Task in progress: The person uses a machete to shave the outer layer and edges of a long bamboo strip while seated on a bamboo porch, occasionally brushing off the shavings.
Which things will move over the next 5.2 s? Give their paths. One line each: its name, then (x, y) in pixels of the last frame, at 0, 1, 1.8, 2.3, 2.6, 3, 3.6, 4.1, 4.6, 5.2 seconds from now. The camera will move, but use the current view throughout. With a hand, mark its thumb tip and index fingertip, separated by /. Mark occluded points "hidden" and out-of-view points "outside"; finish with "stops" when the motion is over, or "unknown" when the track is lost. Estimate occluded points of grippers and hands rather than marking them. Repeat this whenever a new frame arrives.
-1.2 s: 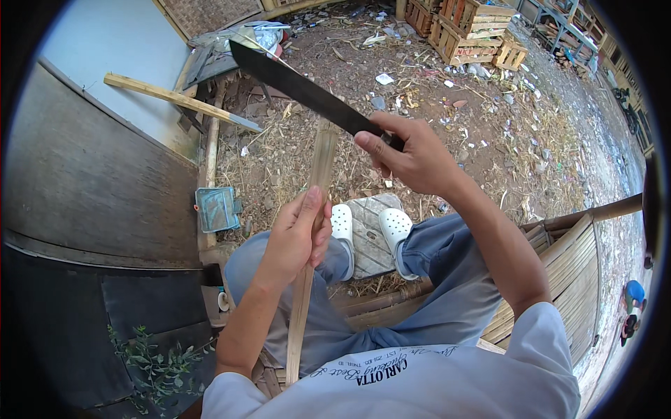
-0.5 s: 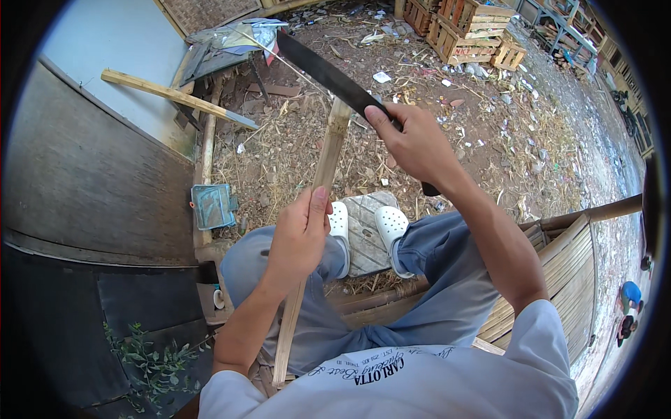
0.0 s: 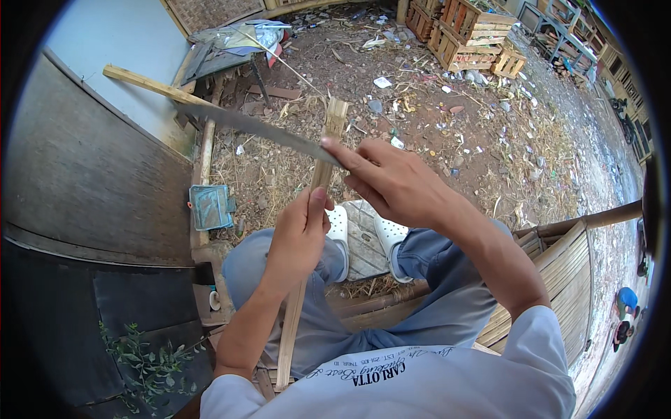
machete with black handle: (299, 144) (331, 129) (351, 104) (381, 89) (388, 77) (314, 175) (328, 132) (320, 122) (328, 119) (388, 58)
long bamboo strip: (305, 241) (310, 255) (308, 247) (308, 251) (309, 248) (310, 242) (300, 240) (297, 230) (303, 239) (302, 254)
left hand: (320, 186)/(327, 209) (333, 200)/(324, 213) (330, 200)/(327, 215) (331, 212)/(322, 217) (330, 214)/(321, 218) (319, 190)/(331, 224) (309, 187)/(315, 228) (314, 163)/(319, 199) (313, 165)/(321, 197) (321, 179)/(326, 211)
right hand: (355, 165)/(341, 129) (378, 165)/(381, 159) (394, 144)/(402, 149) (406, 136)/(410, 140) (408, 125)/(414, 131) (371, 191)/(385, 186) (387, 167)/(391, 164) (370, 149)/(377, 143) (373, 159)/(377, 158) (411, 104)/(418, 110)

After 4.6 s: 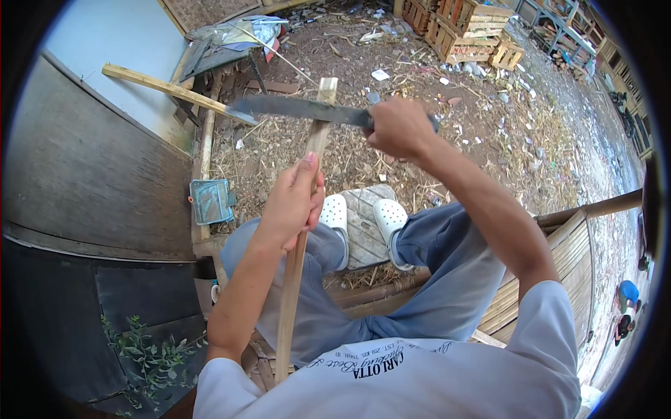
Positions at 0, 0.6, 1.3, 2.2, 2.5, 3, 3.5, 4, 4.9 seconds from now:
machete with black handle: (325, 112) (383, 53) (319, 121) (325, 128) (319, 137) (361, 72) (314, 146) (327, 127) (298, 190)
long bamboo strip: (301, 225) (300, 240) (303, 215) (305, 228) (303, 228) (319, 219) (312, 224) (301, 235) (304, 233)
left hand: (310, 154)/(318, 185) (318, 168)/(323, 198) (323, 166)/(324, 198) (319, 176)/(324, 209) (311, 178)/(313, 215) (321, 180)/(328, 220) (318, 179)/(324, 220) (304, 188)/(313, 225) (310, 187)/(313, 223)
right hand: (368, 150)/(373, 149) (405, 97)/(413, 103) (370, 143)/(375, 140) (369, 156)/(379, 155) (367, 162)/(379, 162) (390, 130)/(401, 139) (365, 172)/(377, 169) (372, 161)/(382, 162) (354, 205)/(363, 200)

